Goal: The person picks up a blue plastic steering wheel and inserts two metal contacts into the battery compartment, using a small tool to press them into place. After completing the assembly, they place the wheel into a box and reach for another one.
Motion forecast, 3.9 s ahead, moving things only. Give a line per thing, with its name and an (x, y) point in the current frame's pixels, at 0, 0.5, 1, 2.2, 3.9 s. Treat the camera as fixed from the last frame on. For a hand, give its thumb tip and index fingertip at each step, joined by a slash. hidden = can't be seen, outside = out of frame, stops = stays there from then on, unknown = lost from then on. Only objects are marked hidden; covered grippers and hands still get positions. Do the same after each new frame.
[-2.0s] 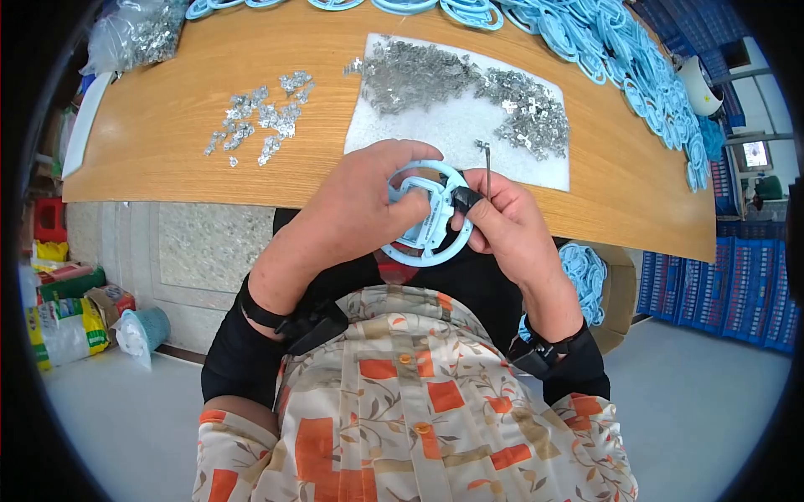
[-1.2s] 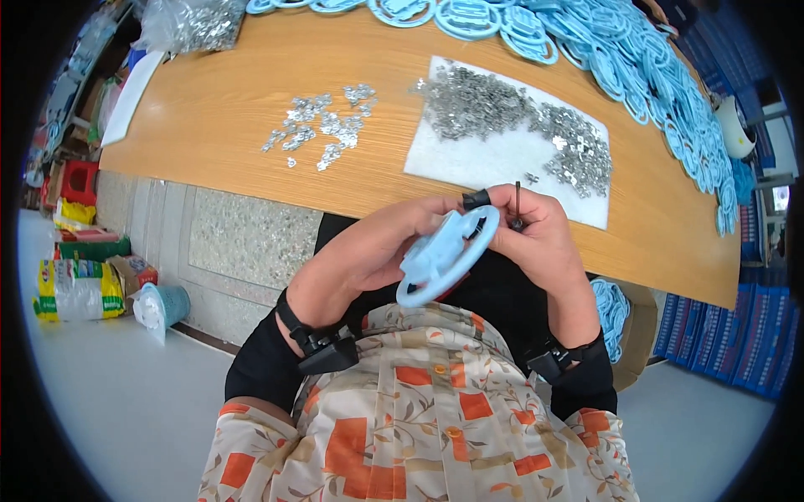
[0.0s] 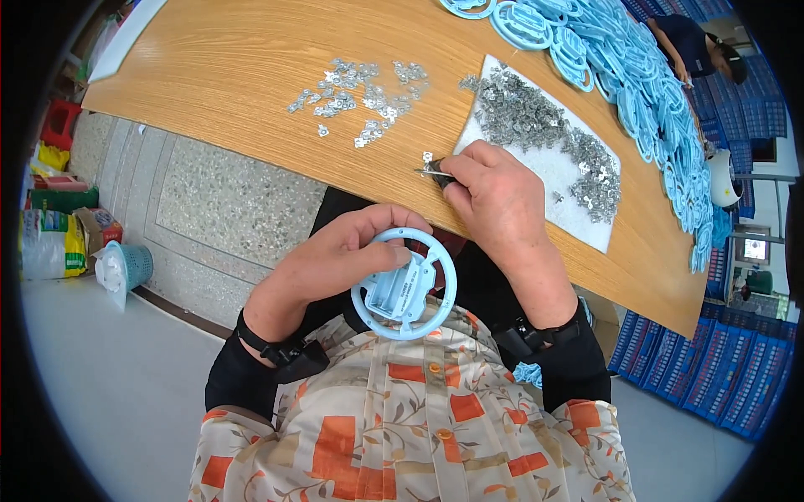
blue plastic steering wheel: (403, 284) (402, 286) (406, 276) (411, 299) (456, 241)
thin metal hand tool: (440, 173) (442, 229) (445, 206) (464, 259) (473, 240)
small metal contact: (425, 169) (427, 197) (423, 204) (446, 248) hidden
left hand: (405, 257)/(428, 235) (418, 221)/(431, 244) (415, 209)/(426, 237) (441, 242)/(445, 251) (459, 192)/(463, 188)
right hand: (454, 186)/(448, 173) (458, 235)/(451, 218) (461, 217)/(449, 198) (468, 265)/(472, 248) (490, 241)/(495, 223)

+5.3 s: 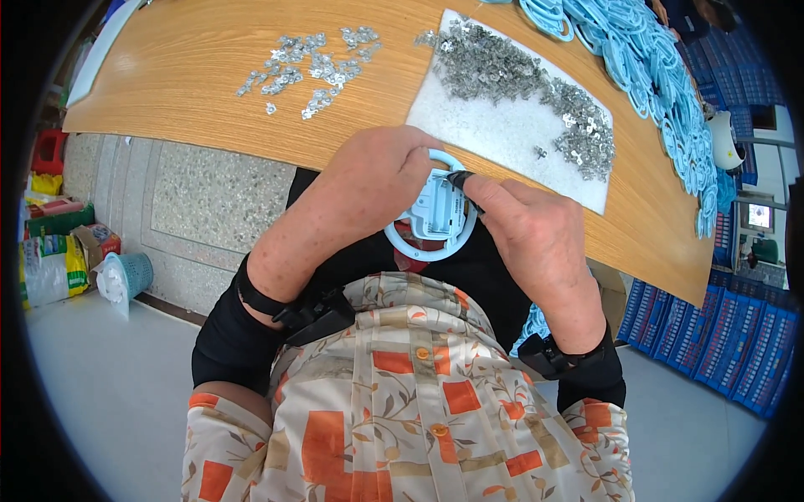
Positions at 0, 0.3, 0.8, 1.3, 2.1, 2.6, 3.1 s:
blue plastic steering wheel: (431, 207) (426, 208) (432, 208) (473, 222) (462, 197) (502, 224) hidden
thin metal hand tool: (465, 193) (486, 193) (524, 193) (526, 174) (537, 176) (583, 208) hidden
left hand: (423, 153)/(429, 151) (419, 155)/(430, 153) (422, 153)/(435, 154) (452, 184)/(475, 169) (498, 207)/(521, 194) (541, 241)/(553, 259) (537, 199)/(543, 210)
right hand: (483, 212)/(476, 194) (486, 209)/(478, 192) (501, 218)/(502, 193) (520, 200)/(504, 185) (515, 197)/(506, 175) (563, 229)/(547, 219) (625, 328)/(625, 321)

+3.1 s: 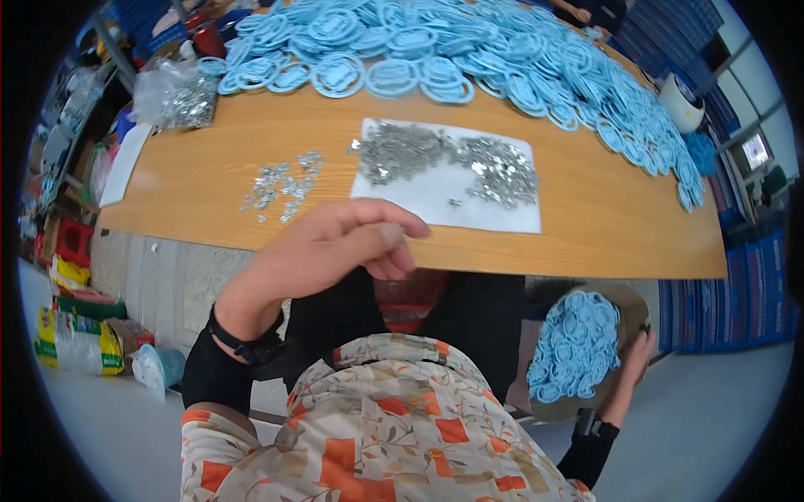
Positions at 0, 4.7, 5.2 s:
left hand: (391, 232)/(416, 239) (148, 186)/(148, 184) (253, 75)/(235, 68)
right hand: (635, 325)/(635, 318) (674, 235)/(673, 188) (591, 228)/(594, 213)

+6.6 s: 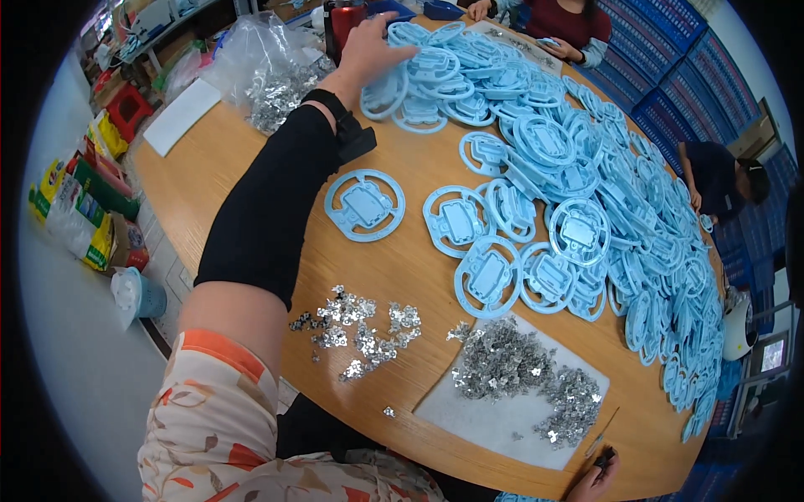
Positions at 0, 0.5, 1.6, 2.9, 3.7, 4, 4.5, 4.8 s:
blue plastic steering wheel: (457, 222) (457, 222) (447, 264) (479, 487) (487, 463) (481, 465) (458, 474) (453, 479)
thin metal hand tool: (602, 433) (602, 433) (602, 433) (514, 464) (541, 464) (518, 470) (536, 452) (521, 424)
bunch of blue steering wheels: (427, 78) (496, 140) (521, 228) stops
left hand: (414, 53)/(394, 14) (509, 122)/(489, 87) (441, 244)/(452, 226) (486, 456)/(501, 442) (465, 438)/(482, 426) (469, 440)/(485, 431) (456, 442)/(475, 431) (463, 452)/(478, 443)
right hand: (599, 464)/(608, 451) (595, 467)/(609, 451) (596, 455)/(608, 443) (514, 464)/(490, 460) (513, 470)/(510, 460) (493, 476)/(490, 472) (526, 457)/(538, 443) (519, 436)/(529, 424)

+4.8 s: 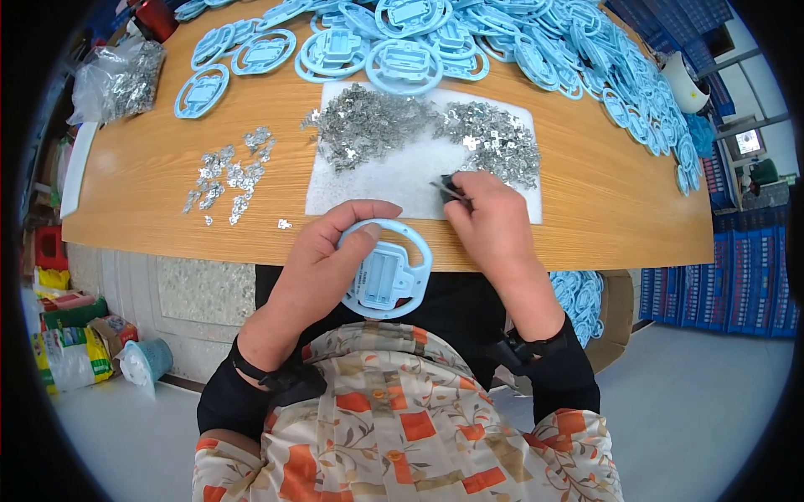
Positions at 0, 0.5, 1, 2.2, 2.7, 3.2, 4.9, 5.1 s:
blue plastic steering wheel: (383, 269) (406, 271) (388, 248) (389, 254) (392, 254) (391, 253) (404, 263) (426, 273)
thin metal hand tool: (452, 193) (496, 219) (510, 213) (413, 221) (461, 220) hidden (443, 224) (465, 213)
small metal contact: (442, 187) (442, 232) (460, 217) hidden hidden hidden hidden hidden
left hand: (375, 230)/(394, 217) (428, 234)/(424, 230) (392, 213)/(399, 211) (386, 221)/(394, 207) (385, 223)/(394, 205) (383, 216)/(394, 202) (388, 212)/(407, 206) (402, 240)/(427, 219)
right hand: (453, 202)/(453, 181) (466, 244)/(463, 231) (473, 237)/(470, 225) (428, 246)/(429, 227) (463, 246)/(454, 223) (447, 263)/(441, 234) (454, 251)/(443, 238) (468, 243)/(452, 233)

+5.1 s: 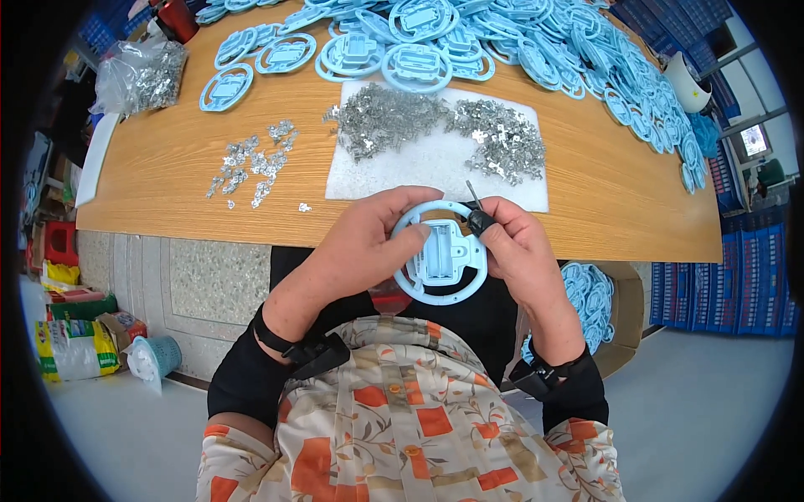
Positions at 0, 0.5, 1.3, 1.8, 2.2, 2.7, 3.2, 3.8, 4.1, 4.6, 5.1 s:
blue plastic steering wheel: (440, 252) (401, 225) (445, 256) (423, 247) (416, 223) (390, 242) (371, 239) (389, 224) (393, 225) (402, 206) (405, 210)
thin metal hand tool: (476, 200) (489, 236) (516, 196) (527, 180) (513, 181) (473, 168) (425, 146) (431, 161) (439, 164) (458, 182) (428, 192)
small metal contact: hidden hidden hidden hidden hidden hidden hidden (406, 174) (414, 181) (435, 195) hidden
left hand: (418, 218)/(441, 202) (410, 197)/(437, 190) (445, 239)/(452, 211) (426, 220)/(421, 209) (404, 204)/(403, 192) (375, 227)/(384, 196) (365, 217)/(383, 207) (398, 190)/(399, 191) (405, 189)/(403, 191) (398, 193)/(392, 162) (400, 194)/(392, 170)
right hand: (479, 225)/(464, 216) (466, 237)/(458, 206) (485, 266)/(480, 225) (532, 193)/(529, 178) (510, 203)/(516, 188) (476, 182)/(474, 163) (424, 162)/(422, 142) (428, 189)/(427, 165) (436, 196)/(430, 183) (445, 206)/(453, 191) (440, 214)/(440, 191)

